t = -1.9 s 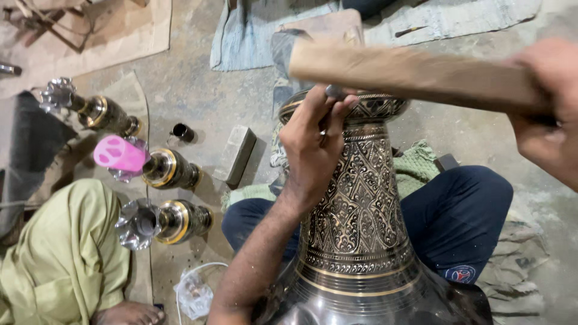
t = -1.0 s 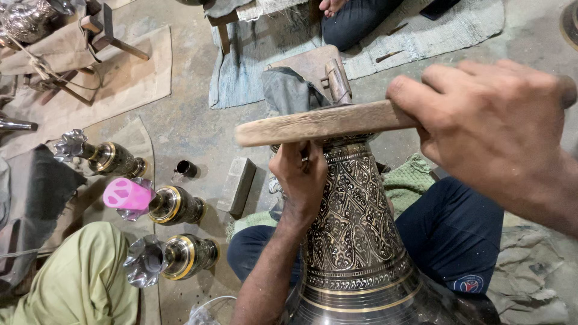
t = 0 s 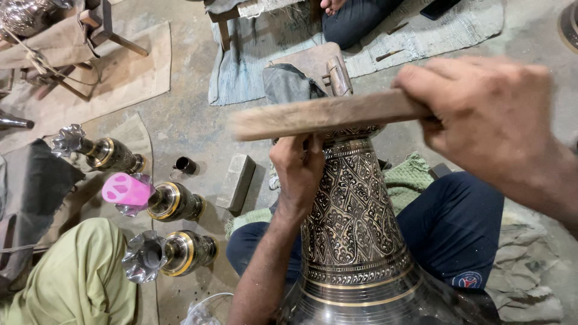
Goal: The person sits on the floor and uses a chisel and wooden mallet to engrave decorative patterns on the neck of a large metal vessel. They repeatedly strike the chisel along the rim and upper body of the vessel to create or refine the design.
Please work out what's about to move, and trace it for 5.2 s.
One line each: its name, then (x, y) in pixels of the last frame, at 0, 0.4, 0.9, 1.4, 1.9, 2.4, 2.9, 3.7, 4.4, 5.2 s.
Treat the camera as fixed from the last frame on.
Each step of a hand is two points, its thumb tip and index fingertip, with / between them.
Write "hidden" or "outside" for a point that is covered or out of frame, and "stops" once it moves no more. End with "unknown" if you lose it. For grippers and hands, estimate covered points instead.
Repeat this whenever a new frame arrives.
wooden mallet stick: (352, 110) (356, 88) (347, 83) (353, 94) (359, 119) (364, 122) (361, 124) (361, 130) (501, 162) (507, 114)
small metal chisel: (305, 144) (305, 122) (316, 115) (321, 115) hidden hidden hidden hidden (383, 89) (388, 97)
left hand: (315, 128)/(318, 125) (323, 125)/(314, 113) (321, 123)/(318, 106) (329, 118)/(327, 109) (320, 129)/(321, 123) (319, 130)/(318, 122) (317, 131)/(319, 130) (313, 132)/(320, 118) (376, 105)/(388, 80) (379, 105)/(393, 82)
right hand: (410, 91)/(417, 92) (429, 97)/(428, 77) (404, 149)/(422, 102) (404, 143)/(427, 104) (412, 149)/(421, 111) (428, 152)/(442, 127) (428, 144)/(440, 126) (420, 124)/(420, 104) (455, 186)/(468, 181) (457, 140)/(468, 129)

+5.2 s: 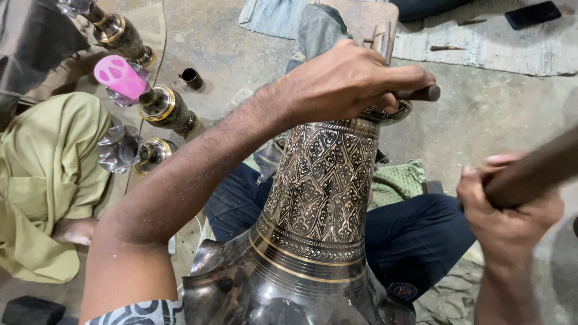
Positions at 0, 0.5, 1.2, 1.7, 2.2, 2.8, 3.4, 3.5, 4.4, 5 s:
wooden mallet stick: (537, 172) (501, 122) (472, 116) (512, 115) (471, 121) (505, 102) (431, 126) (446, 110) (429, 131) (431, 128)
small metal chisel: (414, 94) (417, 101) (416, 107) (421, 109) (427, 106) (383, 94) (394, 104) (396, 106) hidden hidden
left hand: (400, 99)/(426, 78) (402, 104)/(431, 86) (399, 116)/(432, 93) (402, 117)/(436, 95) (408, 115)/(439, 95) (397, 104)/(395, 77) (388, 114)/(390, 108) (391, 111)/(397, 101) (384, 118)/(388, 112) (366, 120)/(368, 121)
right hand: (465, 176)/(484, 169) (443, 162)/(463, 159) (448, 158)/(463, 155) (455, 167)/(471, 164) (457, 170)/(471, 169) (515, 166)/(544, 140) (496, 182)/(512, 165) (497, 173)/(520, 157) (487, 181)/(505, 167) (486, 169)/(495, 154)

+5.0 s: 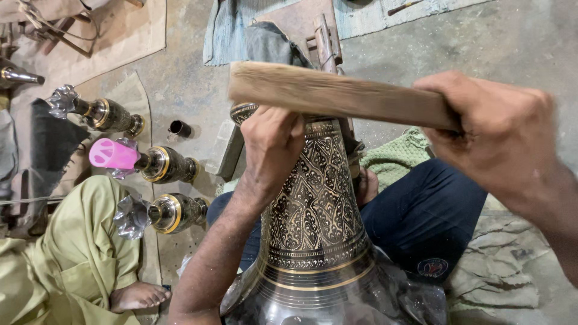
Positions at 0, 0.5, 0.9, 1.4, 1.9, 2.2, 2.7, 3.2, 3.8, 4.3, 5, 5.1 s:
wooden mallet stick: (352, 97) (368, 97) (403, 73) (363, 87) (433, 103) (392, 101) (363, 107) (435, 107) (367, 108) (477, 153) (473, 99) (456, 93)
small metal chisel: hidden hidden (308, 91) (306, 97) (323, 101) (326, 103) (327, 107) (328, 110) (351, 96) (372, 83) (386, 89) (386, 91)
left hand: (294, 113)/(297, 114) (300, 96)/(306, 80) (301, 97)/(305, 70) (298, 100)/(307, 81) (313, 109)/(320, 83) (307, 110)/(318, 86) (315, 112)/(321, 98) (314, 119)/(326, 91) (312, 109)/(322, 99) (365, 95)/(380, 67) (370, 98)/(390, 72) (371, 102)/(391, 74)
right hand: (419, 113)/(419, 96) (436, 121)/(443, 108) (439, 129)/(455, 111) (419, 136)/(431, 122) (403, 144)/(412, 132) (408, 146)/(422, 146) (401, 146)/(412, 142) (403, 144)/(415, 136) (417, 136)/(419, 125) (423, 175)/(436, 171) (422, 146)/(431, 139) (421, 145)/(432, 141)

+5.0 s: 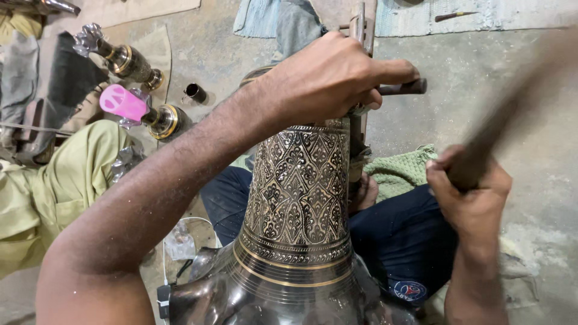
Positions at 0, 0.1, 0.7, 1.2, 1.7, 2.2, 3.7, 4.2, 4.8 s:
wooden mallet stick: (501, 122) (483, 110) (524, 125) (442, 106) (527, 110) (513, 100) (490, 97) (434, 102) (448, 104)
small metal chisel: (398, 88) (398, 91) (396, 96) (396, 90) (402, 90) (387, 76) (400, 83) (401, 85) (403, 88)
left hand: (379, 94)/(407, 69) (378, 100)/(407, 72) (374, 100)/(405, 77) (390, 92)/(423, 71) (384, 106)/(412, 74) (379, 91)/(388, 56) (373, 89)/(407, 59) (377, 100)/(391, 68) (370, 96)/(404, 65)
right hand: (429, 162)/(441, 157) (428, 161)/(441, 159) (427, 156)/(438, 155) (437, 158)/(447, 150) (440, 151)/(452, 155) (479, 152)/(501, 139) (472, 147)/(487, 146) (470, 148)/(477, 147) (467, 147)/(472, 154)

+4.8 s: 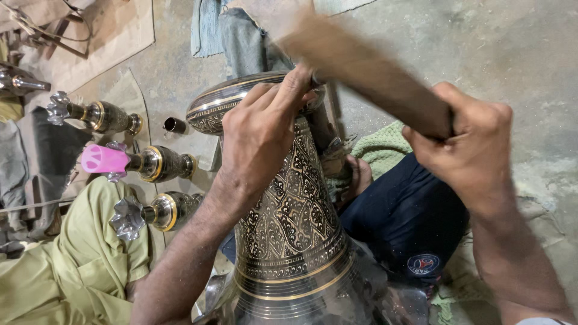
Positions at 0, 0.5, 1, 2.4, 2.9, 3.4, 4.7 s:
wooden mallet stick: (375, 77) (369, 88) (422, 64) (379, 94) (380, 113) (446, 113) (442, 125)
small metal chisel: (316, 79) (315, 76) (314, 74) (328, 91) (328, 93) (328, 95) (352, 78)
left hand: (292, 95)/(304, 58) (291, 99)/(307, 67) (298, 91)/(306, 54) (301, 101)/(317, 70) (300, 101)/(323, 80) (299, 104)/(318, 75) (342, 91)/(355, 63)
right hand: (406, 115)/(414, 120) (410, 112)/(414, 109) (420, 117)/(425, 106) (393, 144)/(403, 129) (393, 143)/(400, 139) (383, 148)/(395, 145) (413, 175)/(413, 166)

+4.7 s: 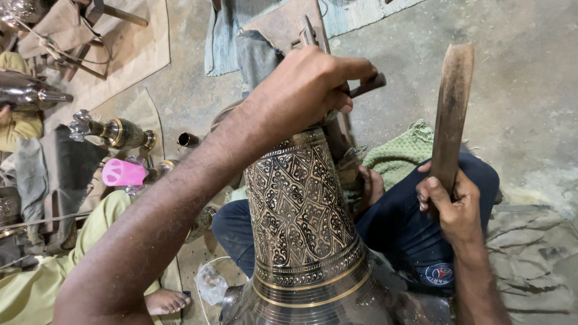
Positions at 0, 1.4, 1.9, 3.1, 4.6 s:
wooden mallet stick: (451, 131) (449, 105) (402, 106) (433, 129) (458, 130)
small metal chisel: (365, 87) (363, 96) (364, 97) (368, 116) (207, 109)
left hand: (355, 99)/(368, 73) (339, 96)/(364, 76) (339, 97)/(364, 84) (335, 102)/(362, 96) (219, 120)/(219, 98)
right hand: (424, 181)/(423, 172) (391, 165)/(398, 158) (385, 160)/(396, 158) (377, 158)/(390, 160) (405, 163)/(415, 166)

